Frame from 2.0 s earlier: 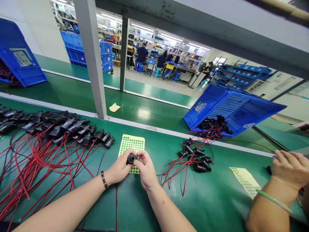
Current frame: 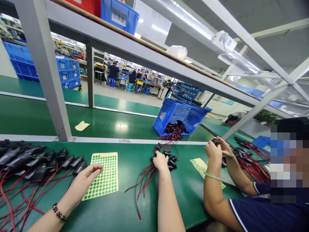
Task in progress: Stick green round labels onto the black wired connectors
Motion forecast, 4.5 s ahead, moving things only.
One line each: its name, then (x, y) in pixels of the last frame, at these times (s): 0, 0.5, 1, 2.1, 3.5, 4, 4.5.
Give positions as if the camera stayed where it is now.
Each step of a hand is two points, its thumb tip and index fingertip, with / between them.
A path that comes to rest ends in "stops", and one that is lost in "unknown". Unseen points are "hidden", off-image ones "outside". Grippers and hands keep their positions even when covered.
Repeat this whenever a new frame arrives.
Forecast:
black connector with red wire: (156, 157) (149, 157) (98, 169) (100, 169) (101, 174) stops
left hand: (103, 168)/(105, 166) (101, 166)/(103, 165) (104, 171)/(102, 171) (104, 173)/(103, 167) (102, 179)/(103, 170) stops
right hand: (156, 158)/(155, 152) (146, 159)/(148, 148) (108, 164)/(107, 159) (110, 161)/(110, 164) (105, 175)/(104, 178) (104, 176)/(104, 179) (104, 177)/(105, 175)

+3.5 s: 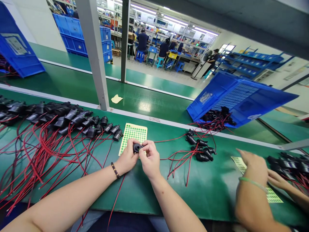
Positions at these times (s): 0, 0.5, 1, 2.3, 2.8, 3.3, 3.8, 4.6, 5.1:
black connector with red wire: (137, 148) (136, 148) (137, 148) (140, 150) (109, 125) hidden hidden hidden hidden
black connector with red wire: (191, 140) (191, 140) (191, 140) (191, 140) (191, 140) (191, 140) (177, 143) (150, 149) (133, 140)
left hand: (138, 152)/(139, 144) (138, 152)/(139, 144) (139, 152)/(139, 144) (139, 154)/(142, 146) (114, 127)/(112, 122) (141, 143)/(139, 138) (135, 139)/(133, 145) (137, 159)/(146, 149) (138, 143)/(136, 145)
right hand: (142, 150)/(141, 152) (141, 151)/(141, 153) (141, 151)/(142, 150) (142, 155)/(138, 144) (140, 154)/(139, 148) (153, 150)/(154, 142) unknown

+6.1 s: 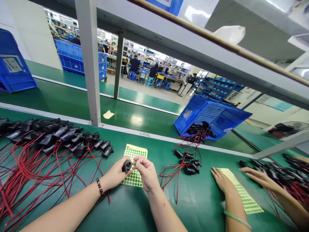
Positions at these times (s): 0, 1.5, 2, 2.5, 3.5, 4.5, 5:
black connector with red wire: (127, 166) (127, 167) (127, 168) (126, 169) (128, 169) (81, 132) hidden
left hand: (132, 170)/(131, 166) (134, 171)/(133, 166) (132, 172)/(134, 166) (133, 172)/(135, 166) (130, 173)/(135, 166) (86, 136)/(83, 129) (128, 165)/(131, 158)
right hand: (136, 164)/(137, 167) (135, 165)/(134, 170) (135, 169)/(135, 171) (135, 168)/(136, 163) (134, 172)/(135, 164) (131, 169)/(132, 163) (151, 163)/(147, 161)

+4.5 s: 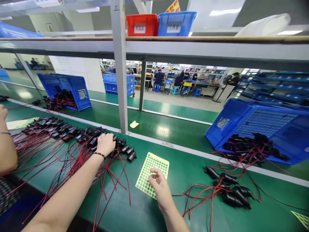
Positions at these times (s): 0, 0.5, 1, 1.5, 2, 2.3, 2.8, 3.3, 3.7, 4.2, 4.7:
black connector with red wire: (212, 173) (212, 173) (175, 165) (139, 158) (139, 161) (141, 161) (147, 171) stops
left hand: (116, 141)/(115, 135) (148, 171)/(151, 165) (146, 169)/(148, 168) (142, 161)/(144, 160) (142, 161)/(142, 160) (141, 160)/(142, 160) (150, 176)/(149, 168) (150, 177)/(150, 170) stops
right hand: (150, 176)/(152, 172) (171, 174)/(167, 171) unknown

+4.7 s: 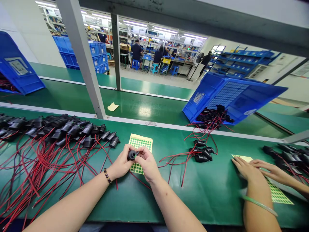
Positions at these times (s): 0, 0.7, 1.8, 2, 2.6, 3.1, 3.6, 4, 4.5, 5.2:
black connector with red wire: (132, 155) (132, 156) (61, 139) (55, 140) hidden hidden hidden hidden hidden hidden
black connector with red wire: hidden hidden hidden hidden hidden (200, 160) (194, 174) (146, 182) (124, 164) (127, 159)
yellow sheet of green round labels: (139, 152) (139, 152) (139, 152) (139, 152) (139, 152) (139, 152) (139, 152) (139, 152) (139, 152) (146, 140)
left hand: (135, 158)/(136, 152) (132, 161)/(136, 154) (70, 147)/(68, 141) (59, 145)/(54, 141) (68, 156)/(69, 145) (130, 182)/(130, 169) (140, 189)/(143, 178) (154, 194)/(156, 194) (133, 170)/(130, 170) (132, 166)/(130, 163)
right hand: (136, 159)/(138, 152) (135, 160)/(138, 155) (140, 155)/(141, 154) (142, 153)/(142, 153) (175, 156)/(173, 154) (202, 167)/(207, 161) (197, 187)/(199, 176) outside/(158, 194) (172, 158)/(169, 158) (158, 125)/(158, 119)

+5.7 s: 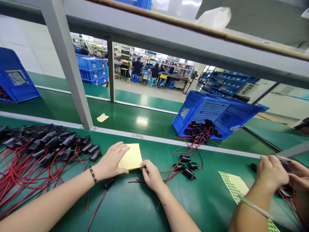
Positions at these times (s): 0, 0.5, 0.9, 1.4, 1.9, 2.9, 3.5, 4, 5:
yellow sheet of green round labels: (129, 157) (132, 151) stops
left hand: (128, 171)/(130, 150) (128, 163)/(126, 165) (128, 162)/(126, 162) (127, 161)/(126, 161) (123, 160)/(121, 159) (122, 159)/(120, 158) (122, 158)/(123, 156) (119, 159)/(129, 162) (113, 161)/(125, 162)
right hand: (145, 168)/(140, 168) (136, 168)/(137, 170) (135, 163)/(138, 167) (135, 162)/(138, 163) (135, 162)/(139, 163) (137, 162)/(141, 163) (137, 163)/(140, 163) (135, 163)/(139, 160) (139, 163)/(142, 157)

